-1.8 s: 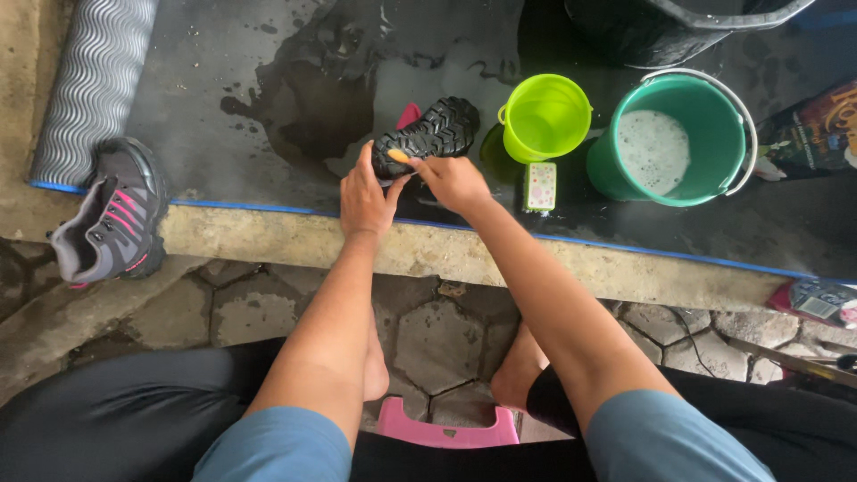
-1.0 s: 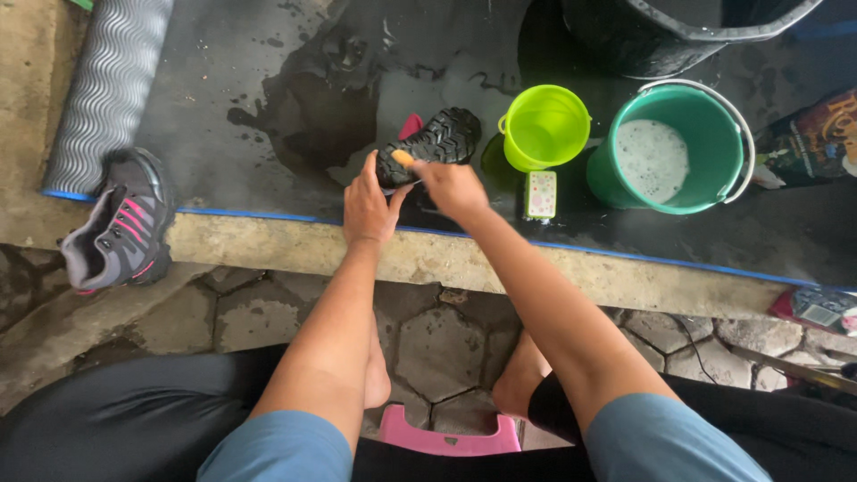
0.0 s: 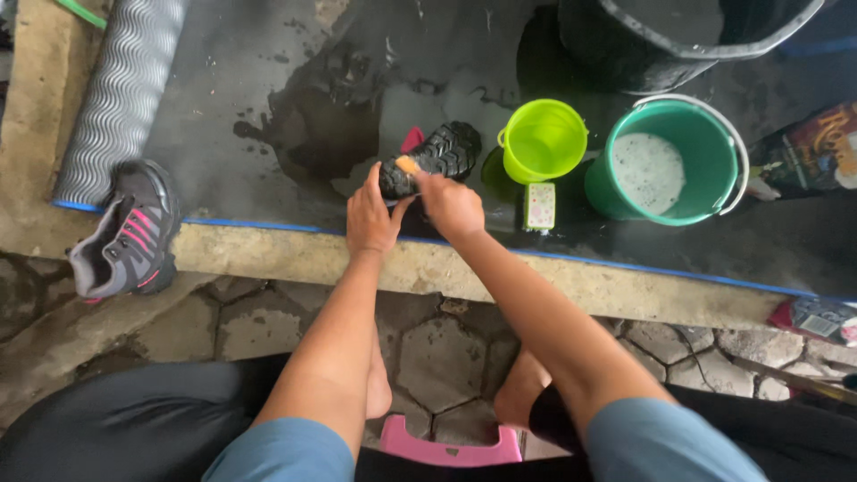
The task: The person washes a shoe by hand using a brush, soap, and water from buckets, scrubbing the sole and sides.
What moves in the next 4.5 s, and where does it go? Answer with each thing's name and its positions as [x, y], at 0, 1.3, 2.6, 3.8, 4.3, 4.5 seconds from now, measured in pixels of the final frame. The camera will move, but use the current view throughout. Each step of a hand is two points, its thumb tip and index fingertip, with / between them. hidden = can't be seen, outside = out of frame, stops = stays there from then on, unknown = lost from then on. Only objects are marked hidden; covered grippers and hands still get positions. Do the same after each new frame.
orange toothbrush: [423, 178] [418, 200] [454, 179] [413, 213] [413, 210] [411, 202]
left hand: [422, 202]/[379, 163] [414, 199]/[379, 162] [419, 203]/[385, 159] [406, 209]/[379, 162] stops
right hand: [417, 177]/[436, 195] [410, 201]/[428, 219] [437, 183]/[457, 200] [411, 220]/[423, 221] [410, 218]/[425, 218] [408, 213]/[423, 212]

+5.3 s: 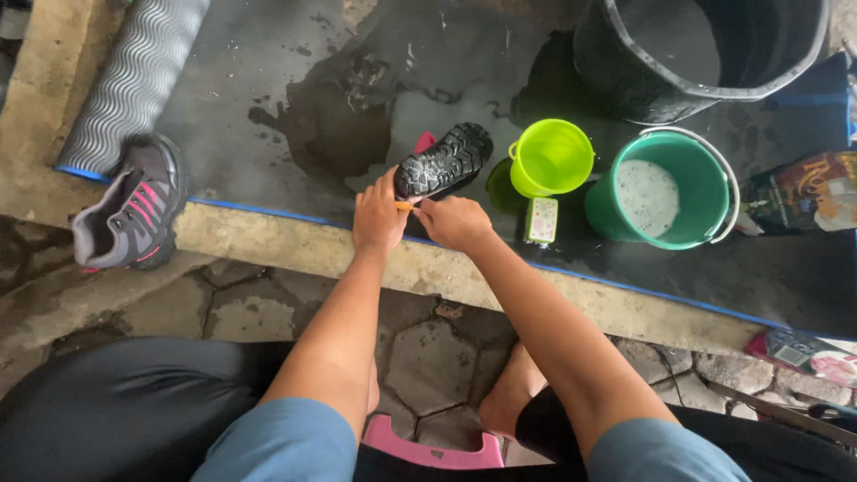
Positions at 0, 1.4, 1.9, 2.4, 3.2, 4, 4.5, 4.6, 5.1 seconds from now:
black-soled hiking shoe with pink trim: [443, 161] [446, 167] [443, 164] [419, 181] [453, 182] [513, 123] [482, 112] [493, 102] [525, 139]
orange toothbrush: [420, 210] [673, 14] [577, 60] [464, 114] [567, 140] [596, 240] stops
small lime-green bucket: [552, 157] [705, 49] outside [461, 143] [555, 165] [570, 165] stops
left hand: [421, 206]/[398, 165] [420, 214]/[401, 174] [421, 207]/[401, 164] [419, 216]/[394, 165] [432, 231]/[443, 170] [505, 182]/[476, 141] [499, 145]/[444, 137] [506, 155]/[450, 136] [535, 150]/[479, 164]
right hand: [417, 217]/[428, 220] [696, 29]/[694, 22] outside [481, 132]/[475, 118] [575, 174]/[578, 179] [525, 146]/[505, 155] [522, 143]/[503, 142] [559, 139]/[505, 154] [503, 185]/[515, 165]

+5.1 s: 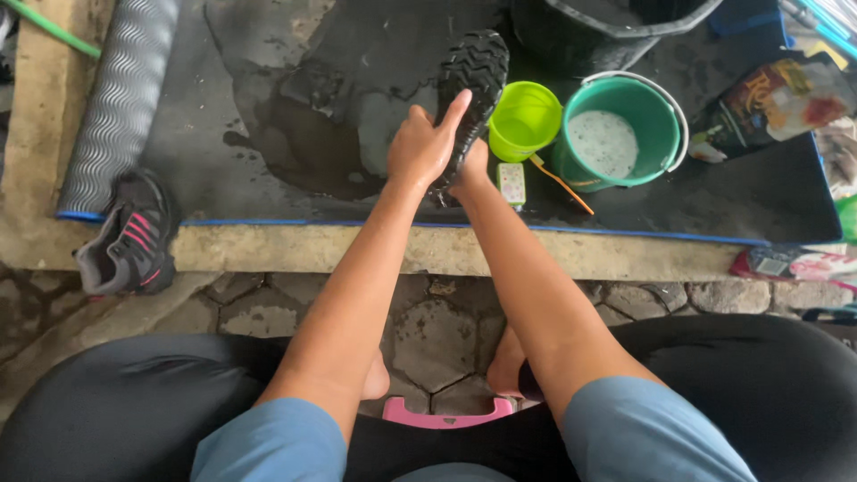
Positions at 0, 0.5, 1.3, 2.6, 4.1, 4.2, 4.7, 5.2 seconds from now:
black-soled hiking shoe with pink trim: [470, 100] [421, 64] [444, 113] [395, 91] [373, 87] [378, 81] [362, 65] [374, 68]
left hand: [472, 103]/[433, 131] [455, 114]/[389, 91] [359, 63]/[408, 71] [346, 82]/[390, 100] [309, 65]/[351, 60] [314, 59]/[368, 64] [290, 44]/[339, 31] [310, 49]/[348, 44]
right hand: [461, 149]/[471, 130] [491, 170]/[490, 160] [478, 165]/[465, 171] [409, 150]/[428, 76] [399, 159]/[422, 67] [397, 157]/[426, 64] [385, 142]/[420, 51] [393, 140]/[428, 57]

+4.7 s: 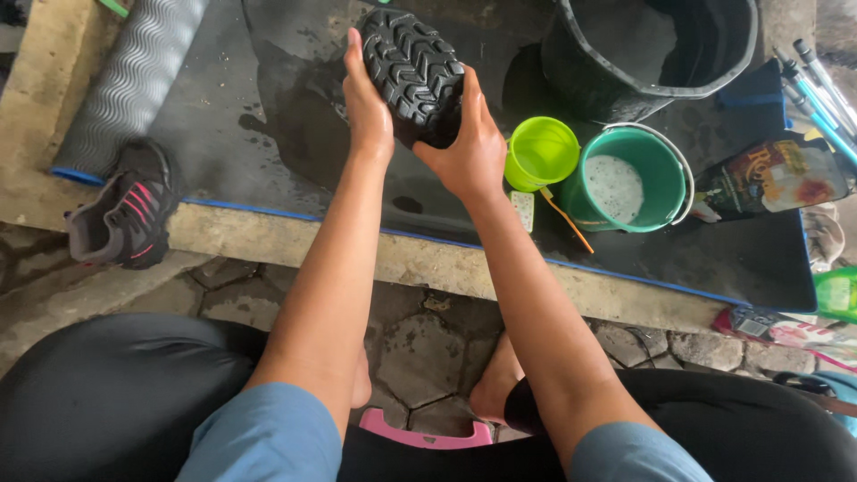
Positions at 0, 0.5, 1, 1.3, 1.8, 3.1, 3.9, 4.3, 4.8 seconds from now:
black-soled hiking shoe with pink trim: [414, 76] [425, 81] [433, 86] [431, 84] [431, 87] [402, 191] [400, 196] [402, 196] [393, 199]
green and white scrub brush: [522, 210] [522, 210] [522, 210] [522, 210] [522, 210] [528, 207] [638, 167] [645, 172] [468, 206]
left hand: [352, 45]/[397, 41] [370, 53]/[405, 54] [379, 50]/[432, 54] [376, 45]/[414, 59] [378, 44]/[415, 60] [418, 230]/[436, 174] [418, 231]/[419, 181] [420, 231]/[419, 178] [421, 234]/[422, 171]
right hand: [418, 153]/[471, 73] [428, 153]/[478, 80] [430, 151]/[485, 92] [425, 152]/[483, 86] [418, 155]/[481, 91] [511, 214]/[548, 200] [618, 176]/[648, 181] [628, 159]/[665, 178] [450, 210]/[485, 199]

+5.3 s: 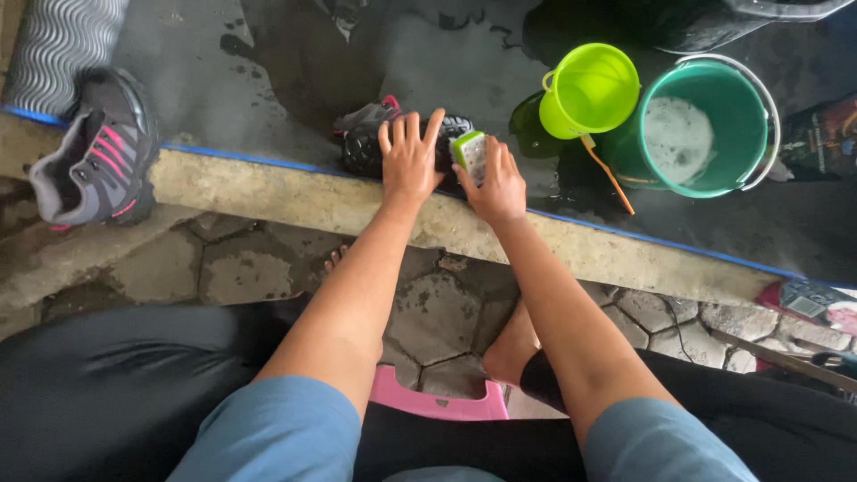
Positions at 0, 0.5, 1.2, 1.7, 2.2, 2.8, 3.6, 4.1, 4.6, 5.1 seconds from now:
green and white scrub brush: [470, 157] [510, 114] [489, 109] [481, 112] [471, 161] [479, 138] [462, 146] [482, 161] [489, 111] [492, 92]
right hand: [448, 167]/[486, 130] [487, 110]/[536, 92] [468, 115]/[501, 77] [461, 132]/[479, 85] [451, 178]/[467, 136] [460, 160]/[469, 124] [449, 158]/[462, 127] [459, 179]/[470, 145] [472, 112]/[505, 88] [476, 86]/[511, 59]

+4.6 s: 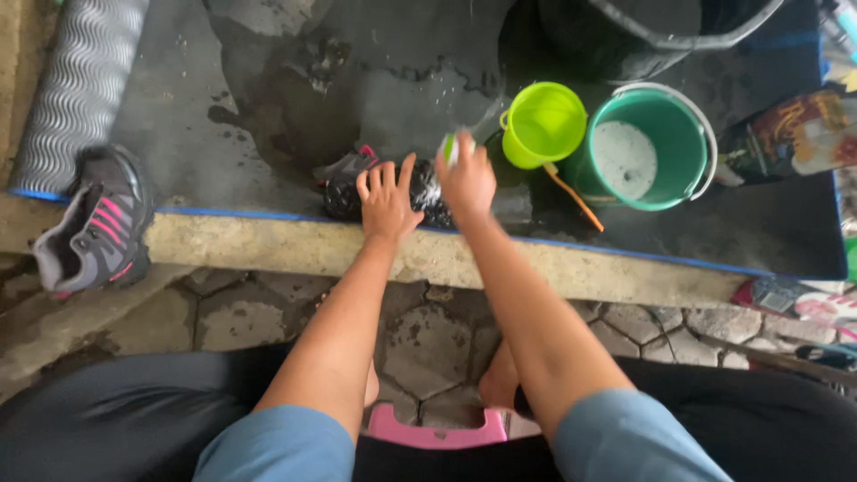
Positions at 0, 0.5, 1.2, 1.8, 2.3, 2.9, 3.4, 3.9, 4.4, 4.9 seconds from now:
orange toothbrush: [574, 197] [574, 197] [574, 197] [574, 197] [574, 197] [574, 197] [574, 197] [549, 192] [511, 179] [466, 163]
green and white scrub brush: [454, 151] [454, 136] [445, 161] [442, 166] [446, 138] [449, 135] [500, 195] stops
right hand: [438, 154]/[465, 131] [438, 132]/[465, 106] [430, 164]/[448, 134] [422, 179]/[427, 144] [428, 148]/[439, 115] [434, 133]/[453, 106] [539, 198]/[549, 201] [554, 199]/[555, 204] [633, 171]/[636, 177] [467, 168]/[470, 161]

